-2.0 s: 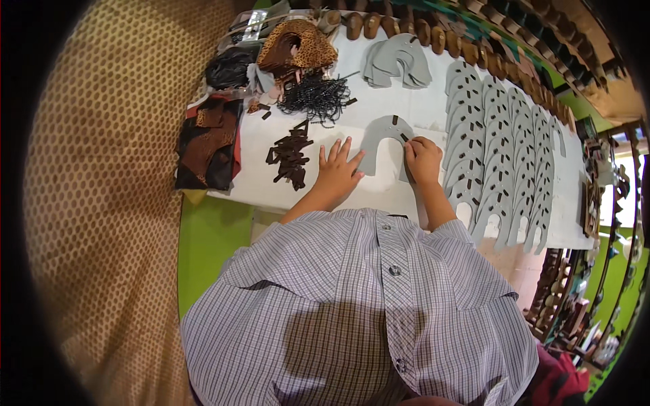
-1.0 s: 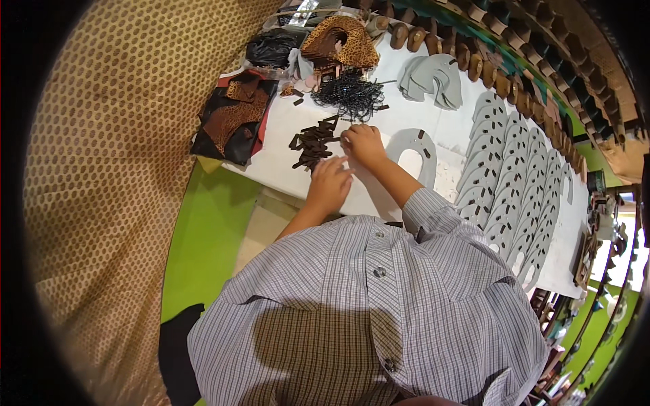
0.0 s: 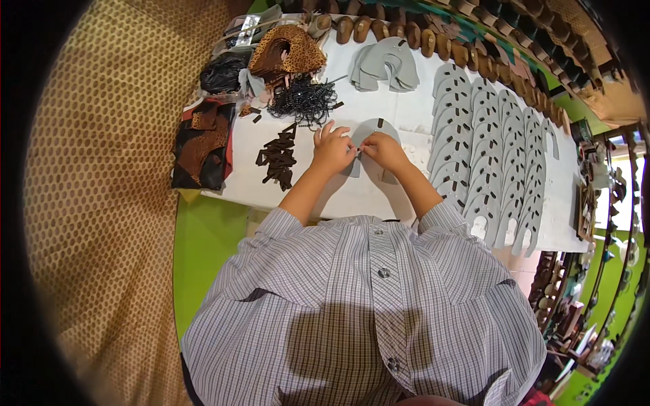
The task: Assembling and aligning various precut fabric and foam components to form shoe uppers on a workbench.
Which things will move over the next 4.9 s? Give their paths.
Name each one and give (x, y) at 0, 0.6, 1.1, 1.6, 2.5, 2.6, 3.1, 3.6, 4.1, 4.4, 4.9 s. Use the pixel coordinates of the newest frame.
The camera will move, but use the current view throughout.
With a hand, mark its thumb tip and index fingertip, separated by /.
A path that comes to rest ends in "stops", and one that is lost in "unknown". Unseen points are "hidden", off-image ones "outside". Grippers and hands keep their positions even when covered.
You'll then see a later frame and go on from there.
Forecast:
small dark brown strip: (359, 149) (368, 135) (367, 134) (366, 136) hidden hidden hidden hidden (369, 136) stops
left hand: (353, 151)/(350, 149) (362, 137)/(359, 138) (362, 136)/(358, 136) (364, 142)/(366, 137) (356, 149)/(368, 138) stops
right hand: (363, 151)/(363, 147) (398, 136)/(400, 127) (379, 133)/(387, 120) (371, 137)/(380, 136) (374, 133)/(374, 130) (375, 133)/(374, 130) (373, 135)/(375, 134) (375, 132)/(378, 132) (378, 120)/(383, 126) (368, 129)/(383, 136) (377, 129)/(386, 127)

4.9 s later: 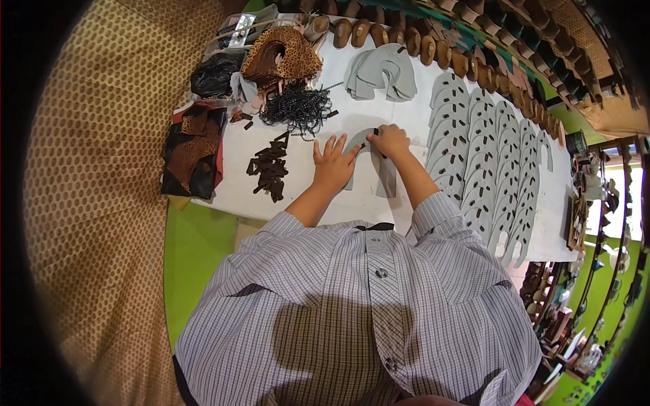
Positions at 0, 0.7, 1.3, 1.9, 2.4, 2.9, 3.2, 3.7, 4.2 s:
grey U-shaped shoe upper piece: (367, 139) (370, 142) (370, 142) (371, 141) (395, 161) (497, 238) (532, 230) (554, 180) (545, 148)
small dark brown strip: (363, 145) (359, 145) (359, 145) (359, 143) (378, 165) hidden hidden hidden (541, 150)
left hand: (352, 159)/(358, 146) (345, 193)/(345, 169) (341, 192)/(343, 185) (339, 186)/(339, 183) (369, 178)/(366, 176) (495, 215)/(494, 213) (530, 211)/(529, 210) (563, 155)/(560, 154) (531, 167)/(530, 166)
right hand: (371, 138)/(380, 135) (382, 173)/(386, 155) (379, 192)/(386, 170) (388, 197)/(385, 186) (413, 197)/(412, 190) (518, 239)/(521, 236) (550, 233)/(552, 231) (573, 181)/(573, 179) (545, 176)/(544, 173)

